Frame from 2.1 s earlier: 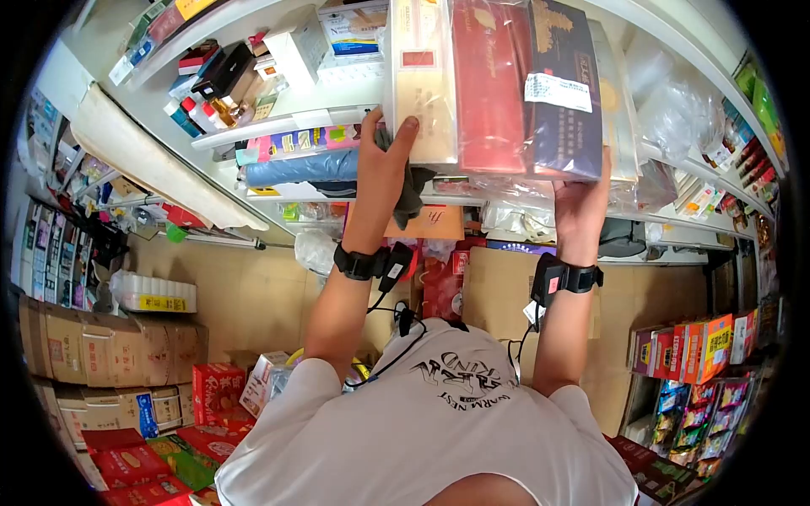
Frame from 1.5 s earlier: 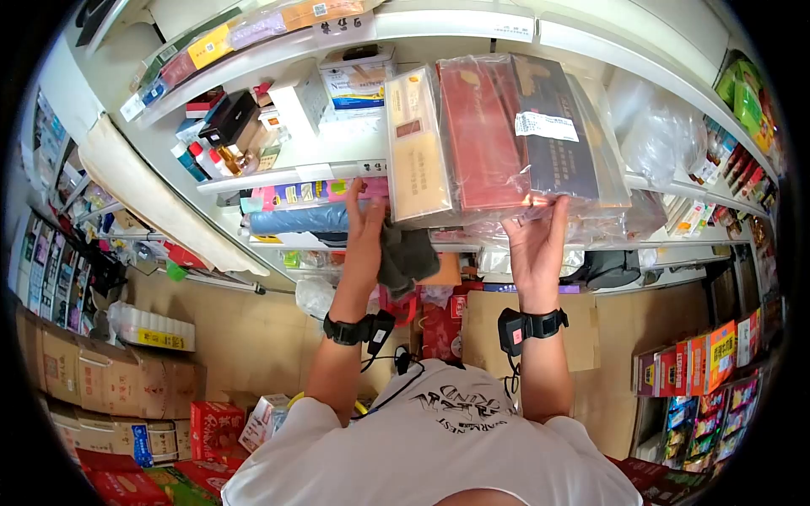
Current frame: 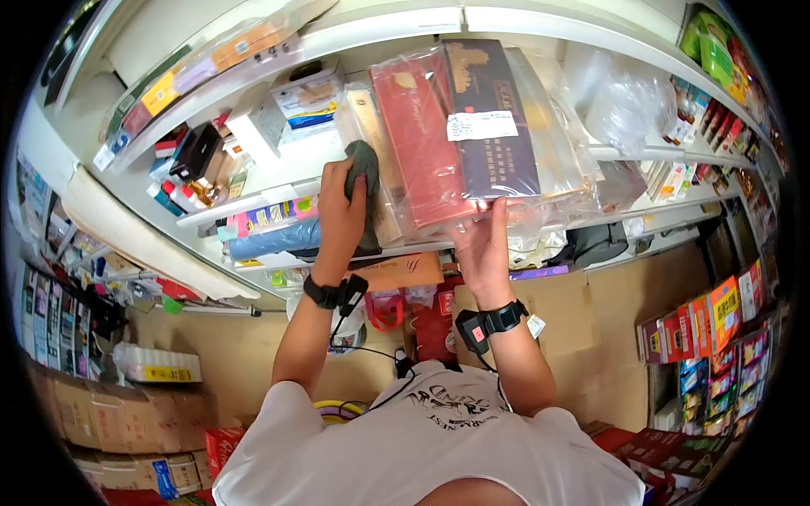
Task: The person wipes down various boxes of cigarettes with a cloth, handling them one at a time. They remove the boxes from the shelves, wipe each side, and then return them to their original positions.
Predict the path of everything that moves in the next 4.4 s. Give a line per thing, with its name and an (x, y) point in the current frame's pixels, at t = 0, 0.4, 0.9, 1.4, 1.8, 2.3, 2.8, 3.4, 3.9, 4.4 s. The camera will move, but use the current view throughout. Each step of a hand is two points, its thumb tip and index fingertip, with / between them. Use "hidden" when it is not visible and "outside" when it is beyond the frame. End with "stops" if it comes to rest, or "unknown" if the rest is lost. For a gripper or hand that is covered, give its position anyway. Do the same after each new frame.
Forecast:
gray-green cloth: (363, 177) (513, 91) (496, 156) (466, 197) (395, 274) (373, 282) (335, 111) (351, 98) (366, 105) (402, 176)
plastic-wrapped bundle of cigarette cartons: (456, 137) (486, 154) (487, 112) (478, 130) (449, 140) (466, 179) (480, 22) (469, 8) (496, 10) (533, 7)
clear plastic bag: hidden hidden hidden hidden hidden hidden (446, 129) (446, 129) (446, 129) (461, 114)
left hand: (360, 173)/(354, 154) (502, 86)/(519, 72) (544, 160)/(564, 160) (462, 147)/(483, 141) (373, 223)/(394, 221) (401, 272)/(376, 243) outside outside (349, 16)/outside (403, 119)/(375, 107)
right hand: (502, 196)/(487, 179) (501, 203)/(488, 188) (496, 211)/(491, 203) (505, 211)/(506, 202) (520, 189)/(503, 204) (543, 271)/(539, 238) outside outside outside/(500, 23) (534, 98)/(548, 104)

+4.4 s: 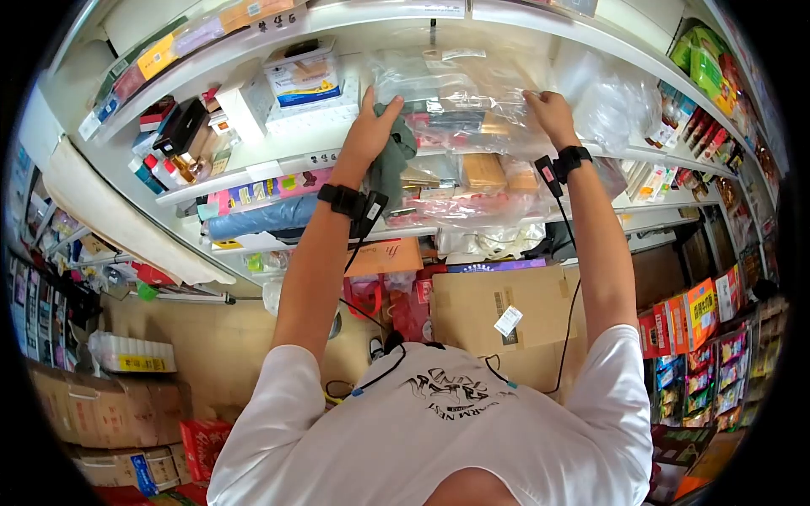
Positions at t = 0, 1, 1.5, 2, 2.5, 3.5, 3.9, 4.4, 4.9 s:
gray-green cloth: (394, 154) (385, 147) (378, 128) (356, 137) (377, 118) (375, 118) (367, 123) (366, 132) (416, 222)
clear plastic bag: (458, 96) (475, 90) (476, 81) (455, 84) (471, 68) (467, 65) (470, 67) (465, 72) (488, 95)
green and white illustrated cigarette carton: (420, 91) (420, 91) (420, 91) (420, 91) (420, 91) (393, 79) (394, 90) (393, 121) (446, 144)
left hand: (400, 98)/(371, 86) (397, 100)/(382, 68) (396, 71)/(384, 61) (367, 90)/(360, 79) (393, 80)/(387, 63) (398, 65)/(381, 58) (393, 75)/(377, 62) (390, 81)/(369, 70) (419, 152)/(410, 153)
right hand: (527, 90)/(539, 97) (567, 51)/(566, 57) (529, 91)/(537, 77) (543, 110)/(559, 92) (550, 70)/(552, 70) (413, 120)/(406, 101) (410, 115)/(415, 84) (448, 167)/(434, 142) (519, 192)/(499, 173)

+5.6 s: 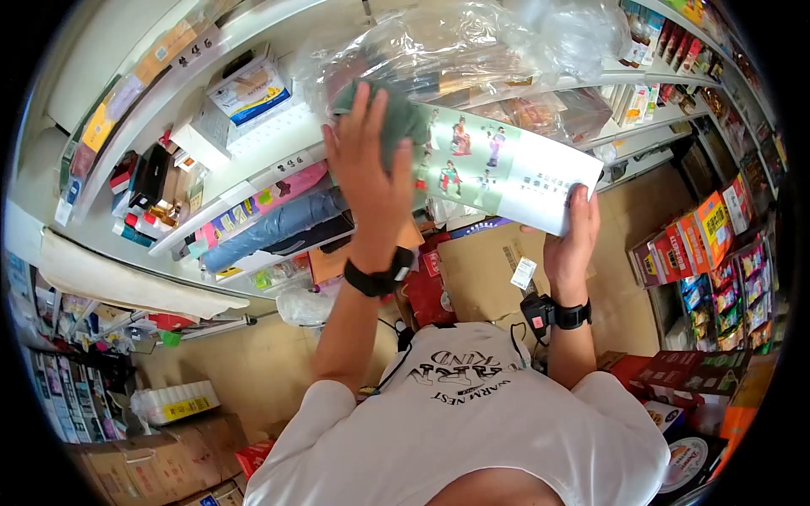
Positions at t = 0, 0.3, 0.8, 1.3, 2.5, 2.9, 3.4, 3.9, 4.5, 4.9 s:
gray-green cloth: (392, 124) (487, 173) (447, 205) (225, 165) (370, 167) (344, 278) (256, 240) (85, 292) (150, 44) (144, 207)
clear plastic bag: (437, 53) (437, 53) (437, 53) (437, 53) (437, 53) (437, 53) (437, 53) (437, 53) (437, 53) (410, 42)
green and white illustrated cigarette carton: (481, 162) (435, 129) (378, 176) (393, 136) (445, 252) (321, 236) (320, 200) (37, 188) (163, 13) (135, 47)
left hand: (413, 140)/(399, 91) (524, 186)/(552, 148) (456, 226)/(471, 176) (208, 198)/(201, 159) (350, 188)/(341, 156) (318, 228)/(337, 201) (231, 257)/(206, 226) (62, 310)/(34, 341) (136, 46)/(134, 12) (99, 178)/(81, 162)
right hand: (582, 184)/(562, 165) (556, 190)/(552, 160) (480, 239)/(479, 202) (537, 171)/(513, 144) (512, 247)/(444, 212) (476, 284)/(367, 193) (438, 164)/(427, 142) (427, 166)/(411, 151) (427, 117)/(422, 108) (391, 68)/(424, 17)

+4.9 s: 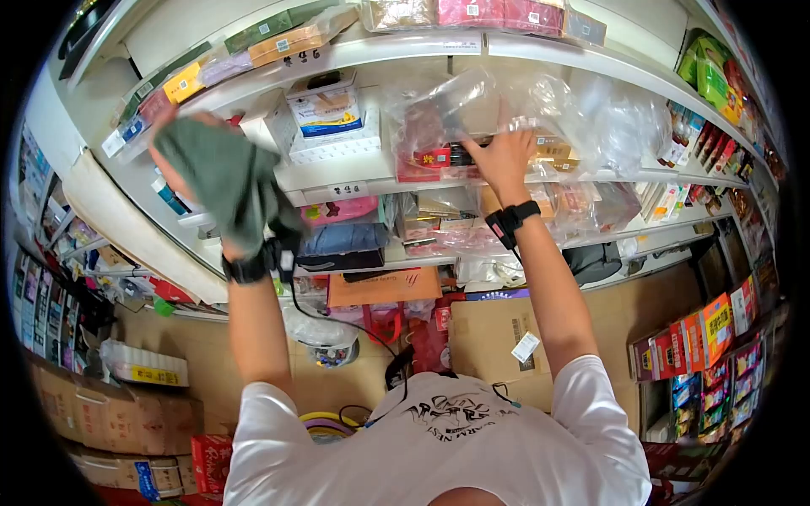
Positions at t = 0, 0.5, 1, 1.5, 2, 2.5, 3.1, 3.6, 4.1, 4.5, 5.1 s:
gray-green cloth: (228, 177) (325, 286) (355, 263) (455, 241) (417, 220) (420, 259) (443, 262) (377, 264) (339, 321) (194, 255) (241, 92)
clear plastic bag: (487, 114) (478, 130) (487, 141) (487, 141) (487, 141) (487, 141) (487, 141) (487, 141) (487, 141) (487, 141) (495, 140)
rose-gold dotted cigarette carton: (487, 120) (499, 153) (496, 218) (496, 250) (500, 243) (468, 254) (526, 276) (474, 231) (379, 165) (166, 123) (250, 11)
left hand: (194, 131)/(177, 106) (318, 245)/(302, 228) (353, 221)/(328, 208) (475, 232)/(473, 200) (435, 209)/(433, 172) (417, 267)/(450, 210) (453, 258)/(442, 220) (385, 261)/(349, 239) (336, 319)/(326, 337) (184, 210)/(163, 251) (231, 54)/(217, 36)
right hand: (465, 132)/(504, 94) (493, 188)/(554, 163) (561, 241)/(558, 228) (564, 272)/(564, 255) (594, 283)/(584, 260) (520, 253)/(520, 236) (517, 260)/(467, 249) (541, 234)/(497, 212) (417, 192)/(411, 149) (229, 55)/(216, 68) (537, 180)/(528, 174)

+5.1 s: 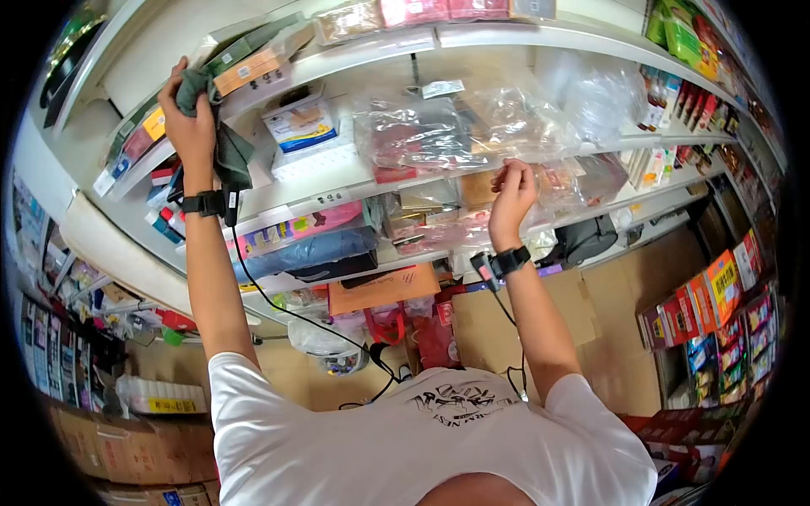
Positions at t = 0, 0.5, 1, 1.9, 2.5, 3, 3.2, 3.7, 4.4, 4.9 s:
gray-green cloth: (213, 120) (203, 138) (289, 279) (395, 237) (477, 241) (418, 249) (442, 255) (352, 282) (459, 213) (371, 266)
clear plastic bag: (462, 129) (456, 112) (462, 125) (456, 133) stops
rose-gold dotted cigarette carton: (504, 120) (502, 110) (513, 159) (502, 266) (435, 226) (436, 268) (414, 262) (410, 203) (505, 205) (408, 223)
left hand: (199, 87)/(183, 72) (188, 95)/(169, 87) (274, 258)/(246, 252) (381, 226)/(368, 210) (501, 274)/(499, 233) (413, 233)/(406, 216) (437, 250)/(428, 221) (330, 257)/(339, 211) (484, 256)/(454, 193) (403, 284)/(376, 235)
right hand: (509, 162)/(500, 158) (493, 122)/(529, 98) (519, 202)/(552, 173) (575, 258)/(558, 256) (534, 229)/(502, 216) (456, 289)/(471, 256) (464, 290)/(476, 256) (548, 220)/(529, 204) (471, 243)/(450, 228) (427, 252)/(428, 225)

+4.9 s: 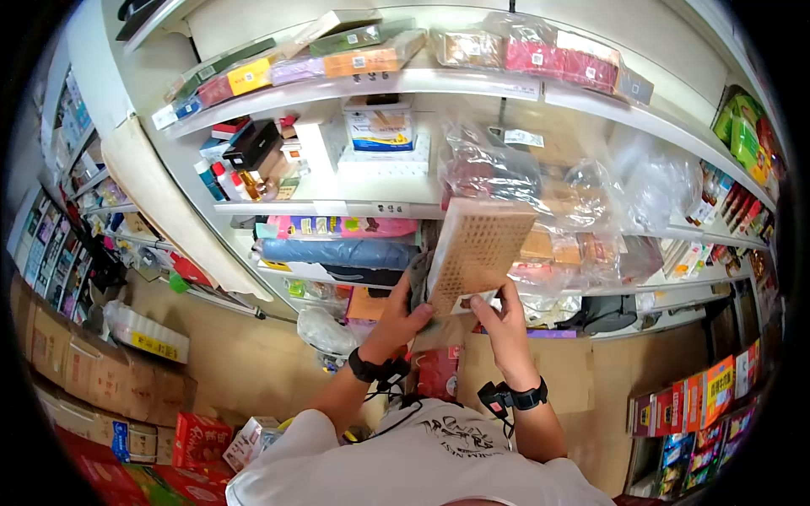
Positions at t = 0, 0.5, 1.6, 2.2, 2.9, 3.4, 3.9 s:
gray-green cloth: (421, 288) hidden (486, 299) (448, 289) (428, 302) (439, 304) (427, 284)
clear plastic bag: (532, 175) (532, 175) (532, 175) (532, 175) (536, 165) (535, 178) (543, 193)
rose-gold dotted cigarette carton: (475, 259) (438, 279) (216, 60) (225, 65) (225, 65) (225, 65) hidden
gold and navy cigarette carton: hidden hidden hidden hidden (568, 195) (585, 199) (587, 275)
left hand: (448, 314)/(433, 259) (400, 281)/(398, 251) (195, 63)/(199, 59) (456, 306)/(460, 280) (428, 310)/(435, 284) (437, 313)/(444, 287) (431, 290)/(418, 258)
right hand: (480, 290)/(486, 264) (455, 280)/(446, 265) (508, 279)/(511, 270) (493, 279)/(483, 273) (585, 175)/(596, 180) (600, 189)/(599, 184) (592, 320)/(584, 309)

